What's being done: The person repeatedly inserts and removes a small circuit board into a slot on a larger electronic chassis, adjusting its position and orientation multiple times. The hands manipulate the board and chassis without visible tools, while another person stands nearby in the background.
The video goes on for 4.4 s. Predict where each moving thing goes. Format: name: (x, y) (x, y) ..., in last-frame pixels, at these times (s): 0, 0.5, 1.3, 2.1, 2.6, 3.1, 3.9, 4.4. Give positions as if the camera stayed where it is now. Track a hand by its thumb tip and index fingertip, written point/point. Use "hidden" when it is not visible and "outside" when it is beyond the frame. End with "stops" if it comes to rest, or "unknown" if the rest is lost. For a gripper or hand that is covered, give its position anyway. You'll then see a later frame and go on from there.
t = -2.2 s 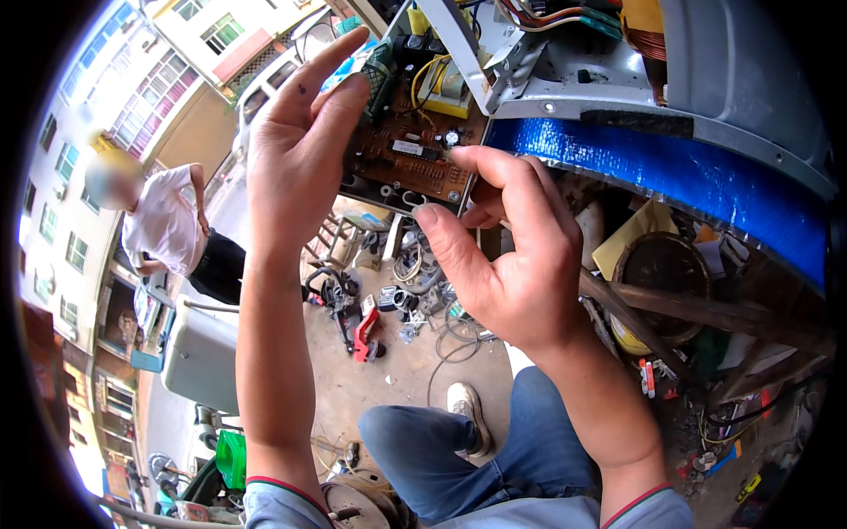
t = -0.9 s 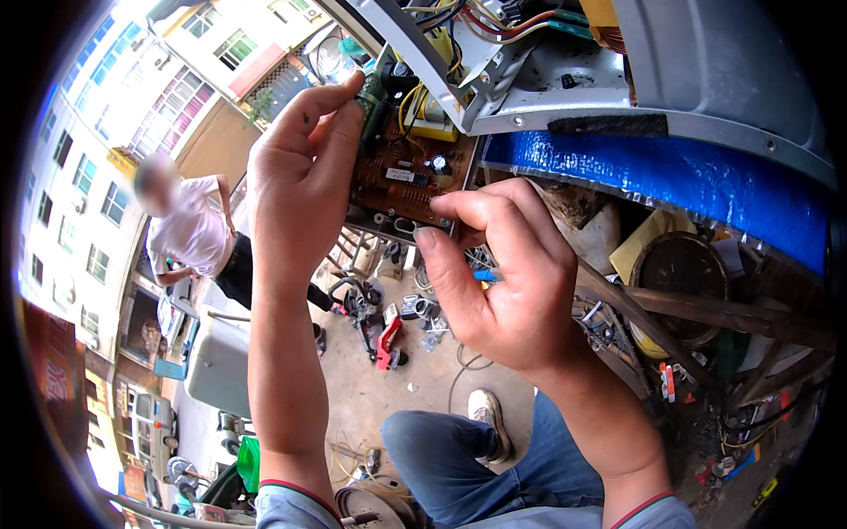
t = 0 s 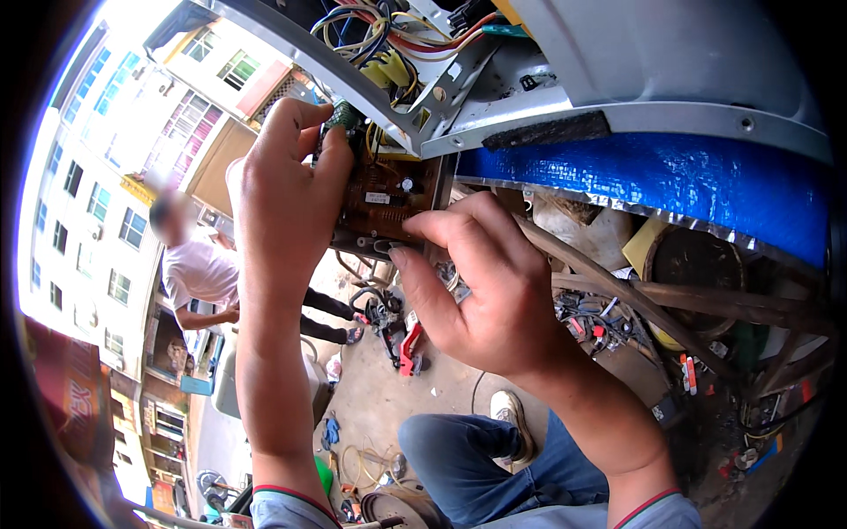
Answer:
green ribbon cable: (343, 122) (346, 126) (344, 146) (353, 149) (353, 153) (359, 151) (353, 147) (352, 149)
left hand: (335, 131)/(324, 121) (337, 140)/(334, 134) (339, 136)/(344, 110) (335, 174)/(335, 147) (334, 172)/(339, 152) (334, 172)/(336, 151) (324, 167)/(324, 148) (326, 168)/(326, 150)
right hand: (410, 258)/(419, 230) (407, 257)/(416, 230) (412, 254)/(421, 218) (409, 240)/(448, 170) (413, 232)/(452, 159) stops

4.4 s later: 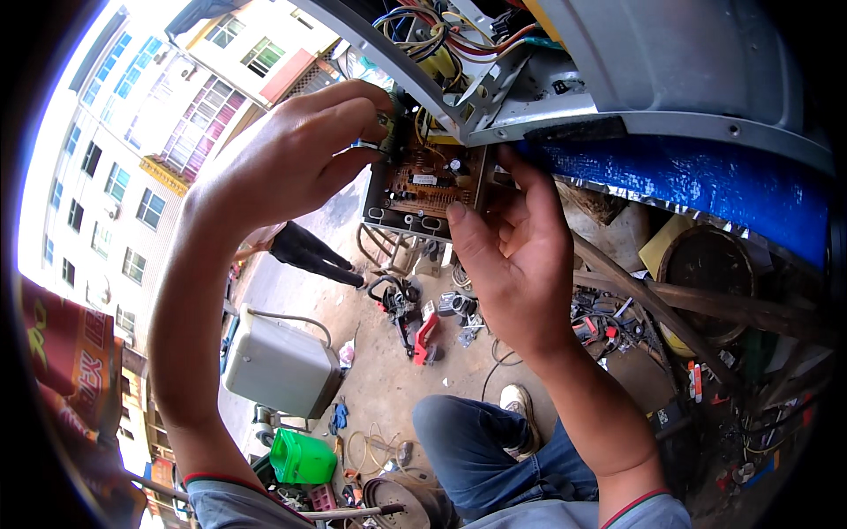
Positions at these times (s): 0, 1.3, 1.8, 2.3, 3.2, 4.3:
left hand: (369, 151)/(372, 134) (387, 154)/(380, 140) (393, 156)/(378, 144) (392, 159)/(378, 146) (399, 168)/(403, 144) (380, 177)/(391, 145)
right hand: (453, 214)/(489, 152) (454, 211)/(486, 150) (453, 211)/(489, 147) (446, 210)/(489, 140) (453, 206)/(491, 140) (463, 197)/(490, 145)

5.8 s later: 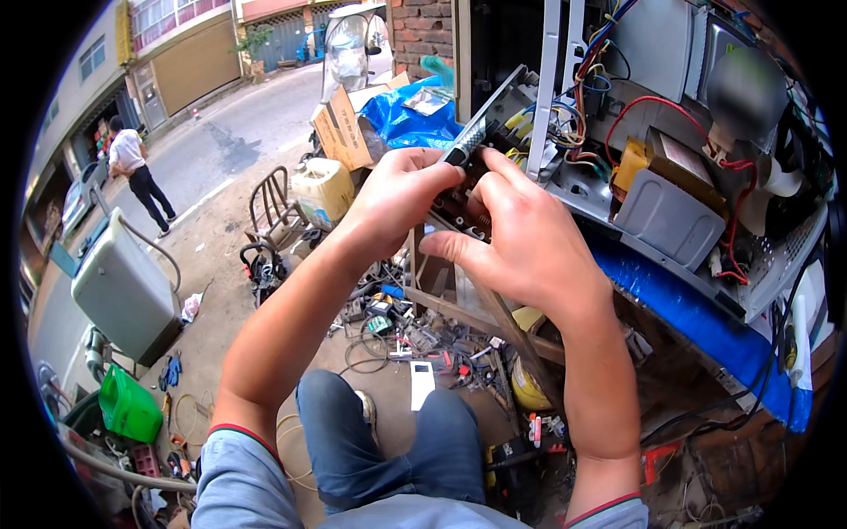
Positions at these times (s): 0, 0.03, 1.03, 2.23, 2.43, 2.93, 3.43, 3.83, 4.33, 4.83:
microwave control panel with brown circuit board: (487, 156) (488, 157) (448, 172) (468, 182) (476, 179) (484, 168) (489, 171) (486, 170) stops
green ribbon cable: (467, 142) (468, 142) (470, 151) (470, 151) (470, 151) (470, 151) (478, 156) stops
left hand: (460, 174)/(466, 181) (458, 174)/(467, 178) (397, 149)/(411, 145) (456, 247)/(438, 166) (468, 261)/(442, 175) (477, 265)/(454, 177) (478, 265)/(461, 184) (475, 265)/(457, 182) (475, 268)/(458, 182) (475, 263)/(453, 178)
right hand: (431, 251)/(485, 209) (436, 250)/(486, 212) (459, 372)/(470, 373) (489, 338)/(502, 334) (518, 308)/(536, 295) (495, 214)/(528, 129) (491, 209)/(511, 117) (496, 203)/(508, 124) stops

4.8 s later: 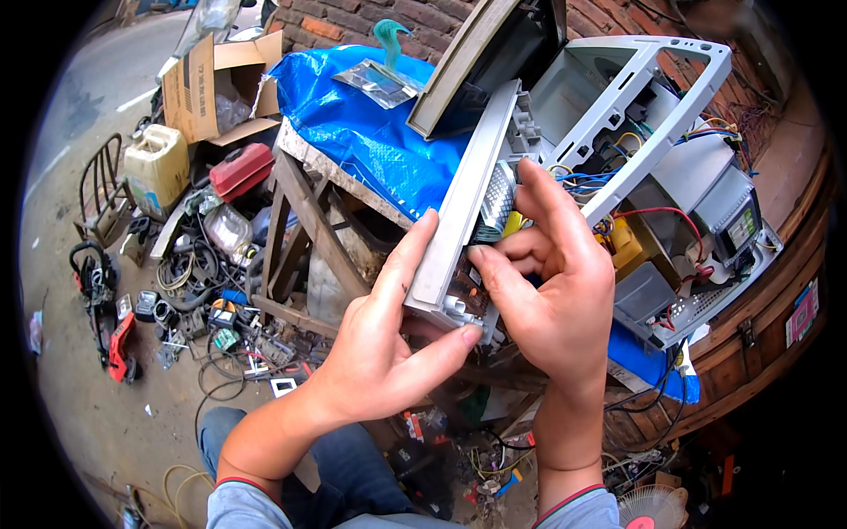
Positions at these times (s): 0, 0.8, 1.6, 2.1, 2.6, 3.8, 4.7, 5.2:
microwave control panel with brown circuit board: (479, 214) (482, 235) (478, 247) (477, 225) (479, 227) (482, 228) (482, 222) (478, 219)
left hand: (468, 335)/(422, 212) (476, 334)/(425, 209) (483, 332)/(432, 212) (477, 335)/(432, 214) (482, 338)/(440, 218) (496, 334)/(452, 214) (493, 337)/(446, 216) (491, 339)/(444, 212)
right hand: (487, 256)/(522, 169) (482, 245)/(511, 157) (548, 212)/(539, 168) (546, 236)/(525, 213) (559, 239)/(519, 218) (545, 243)/(517, 213) (547, 252)/(516, 216) (547, 224)/(524, 190)

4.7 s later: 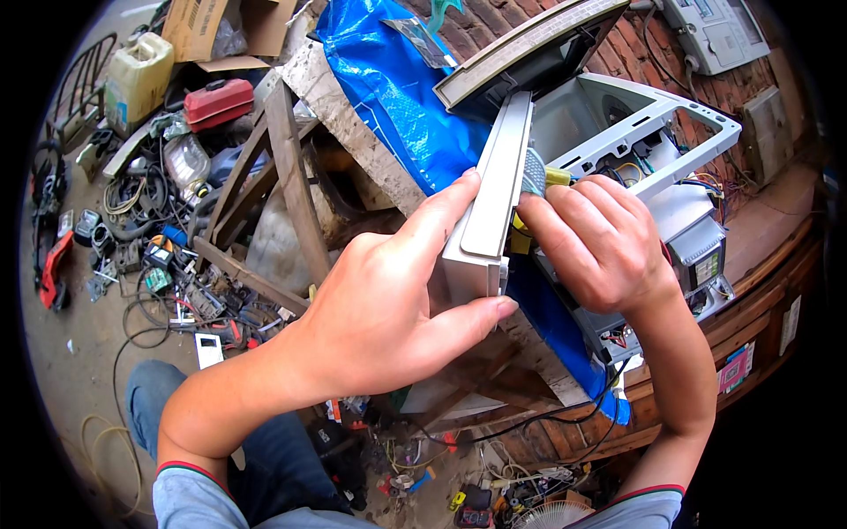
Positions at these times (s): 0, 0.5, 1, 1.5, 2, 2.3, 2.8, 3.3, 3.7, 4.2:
microwave control panel with brown circuit board: (498, 196) (496, 192) (494, 192) (489, 194) (488, 210) (483, 212) (476, 205) (464, 201) (442, 188) (465, 184)
green ribbon cable: (532, 176) (530, 180) (527, 179) (522, 181) (519, 168) hidden hidden hidden (488, 146) (501, 160)
left hand: (482, 312)/(461, 182) (480, 313)/(461, 177) (478, 311)/(462, 176) (477, 309)/(457, 180) (526, 168)/(485, 151) (508, 161)/(488, 133) (491, 147)/(470, 126) (493, 145)/(473, 111) (505, 133)/(490, 104) (519, 145)/(491, 124)
right hand: (546, 241)/(533, 199) (551, 215)/(548, 177) (558, 202)/(547, 161) (551, 199)/(545, 165) (535, 177)/(541, 170) (531, 173)/(539, 166) (533, 177)/(536, 172) (526, 175)/(524, 174) (599, 217)/(597, 217) (516, 246)/(510, 248)

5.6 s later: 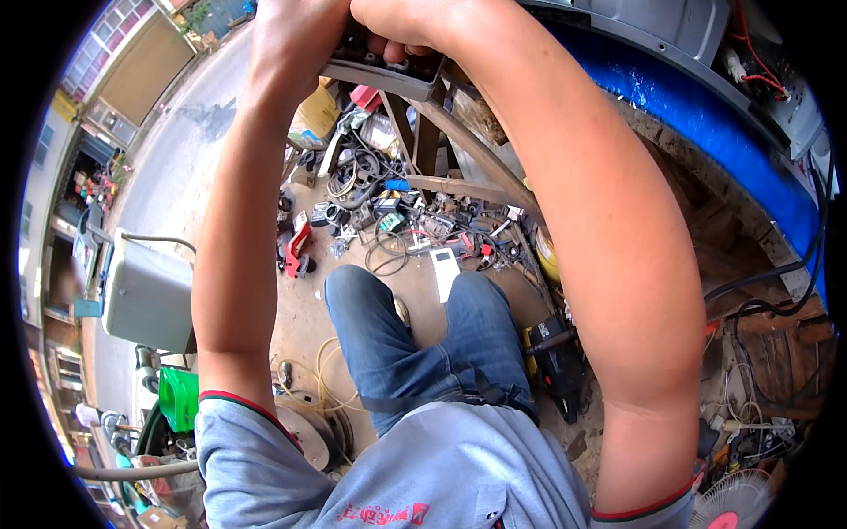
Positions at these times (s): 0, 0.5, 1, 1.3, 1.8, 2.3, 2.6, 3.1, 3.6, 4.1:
microwave control panel with brown circuit board: (386, 56) (408, 49) (396, 25) (383, 28) (369, 26) (381, 25) (374, 17) (386, 11) (377, 27) (394, 44)
left hand: outside outside outside outside (313, 2)/outside (324, 15)/(339, 18) (349, 14)/(364, 17) (365, 15)/(375, 19) outside outside
right hand: (381, 1)/(379, 11) (382, 12)/(388, 23) (551, 171)/(548, 151) (460, 310)/(460, 306) (467, 307)/(465, 306) (494, 218)/(497, 202) (427, 51)/(418, 22) (411, 40)/(413, 19) outside outside

